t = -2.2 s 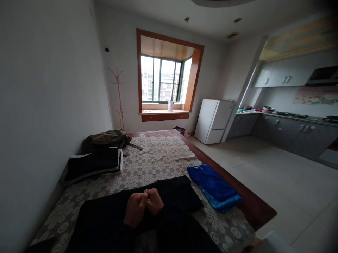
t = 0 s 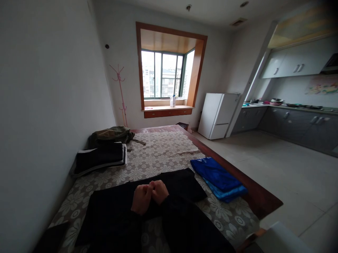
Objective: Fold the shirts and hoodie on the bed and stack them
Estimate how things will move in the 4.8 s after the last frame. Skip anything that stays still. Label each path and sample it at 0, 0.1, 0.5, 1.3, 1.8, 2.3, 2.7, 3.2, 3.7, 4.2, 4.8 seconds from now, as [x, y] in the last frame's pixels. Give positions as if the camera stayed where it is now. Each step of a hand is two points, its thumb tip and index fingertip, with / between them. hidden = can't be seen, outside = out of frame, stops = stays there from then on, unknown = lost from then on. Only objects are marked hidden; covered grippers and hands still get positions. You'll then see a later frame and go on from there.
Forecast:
left hand: [154, 182]/[149, 198] [153, 182]/[149, 198] [154, 183]/[150, 198] [154, 182]/[151, 198] [154, 183]/[150, 198] [153, 184]/[150, 199] [153, 184]/[150, 199] [153, 184]/[150, 198] [153, 182]/[150, 197] [153, 182]/[150, 198] [148, 184]/[151, 191]
right hand: [144, 186]/[152, 196] [144, 187]/[152, 196] [144, 186]/[152, 196] [144, 188]/[151, 197] [146, 186]/[150, 196] [145, 187]/[151, 195] [146, 186]/[152, 195] [145, 186]/[150, 195] [146, 185]/[147, 194] [148, 183]/[149, 195] [148, 186]/[145, 190]

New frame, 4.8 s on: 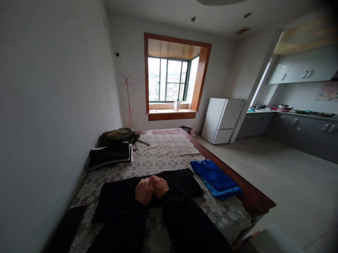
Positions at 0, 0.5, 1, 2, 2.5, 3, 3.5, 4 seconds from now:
black garment: [151, 193] [151, 193] [151, 193] [151, 193] [144, 195] [154, 198] [150, 191] [158, 190]
left hand: [152, 179]/[154, 185] [148, 191]/[148, 180] [116, 193]/[112, 184] [109, 195]/[109, 191] [103, 196]/[103, 186] [139, 175]/[137, 164] [133, 174]/[136, 170] [140, 182]/[139, 173]
right hand: [151, 181]/[149, 184] [152, 189]/[150, 179] [177, 179]/[177, 171] [177, 180]/[177, 172] [173, 182]/[173, 172] [154, 168]/[144, 173] [155, 183]/[158, 165] [169, 177]/[165, 170]

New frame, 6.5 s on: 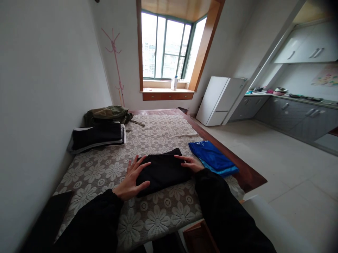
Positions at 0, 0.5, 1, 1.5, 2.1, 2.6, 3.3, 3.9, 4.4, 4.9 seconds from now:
left hand: [149, 185]/[150, 165] [147, 192]/[152, 170] [148, 194]/[148, 164] [147, 195]/[150, 168] [141, 199]/[148, 168] [151, 184]/[152, 164] [137, 168]/[130, 159] [136, 168]/[136, 158] [135, 167]/[136, 161] [136, 167]/[137, 168]
right hand: [180, 165]/[174, 157] [180, 165]/[174, 159] [180, 165]/[175, 161] [180, 165]/[175, 161] [180, 165]/[175, 161] [181, 164]/[175, 155] [146, 171]/[147, 158] [146, 171]/[147, 158] [139, 182]/[135, 178] [137, 190]/[132, 178]

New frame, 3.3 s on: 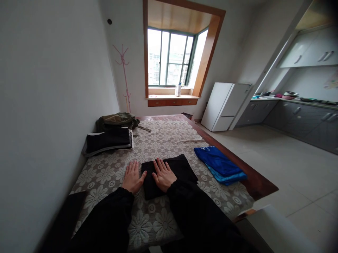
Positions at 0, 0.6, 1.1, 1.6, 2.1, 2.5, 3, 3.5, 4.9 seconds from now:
left hand: [145, 171]/[138, 163] [144, 171]/[143, 162] [143, 170]/[144, 164] [144, 170]/[144, 171] [142, 169]/[144, 170] [143, 170]/[145, 170] [143, 169]/[144, 169] [147, 183]/[157, 175] [155, 198]/[163, 180]
right hand: [153, 174]/[154, 162] [153, 174]/[154, 162] [147, 184]/[143, 180] [146, 191]/[140, 181] [145, 195]/[140, 179] [146, 197]/[139, 181] [144, 226]/[139, 196] [148, 223]/[145, 202] [163, 205]/[162, 189]

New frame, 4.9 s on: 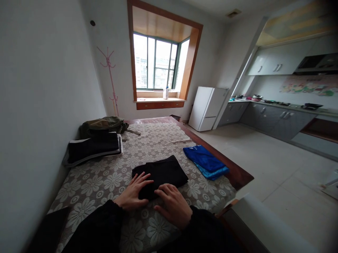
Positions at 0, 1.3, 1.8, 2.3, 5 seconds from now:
black garment: [160, 176] [160, 180] [158, 178] [156, 191] hidden
left hand: [147, 203]/[155, 183] [148, 175]/[142, 169] [150, 169]/[145, 157] [140, 178]/[140, 163] [146, 179]/[146, 174]
right hand: [156, 209]/[154, 192] [165, 172]/[162, 166] [150, 193]/[142, 185] [178, 185]/[171, 181] unknown

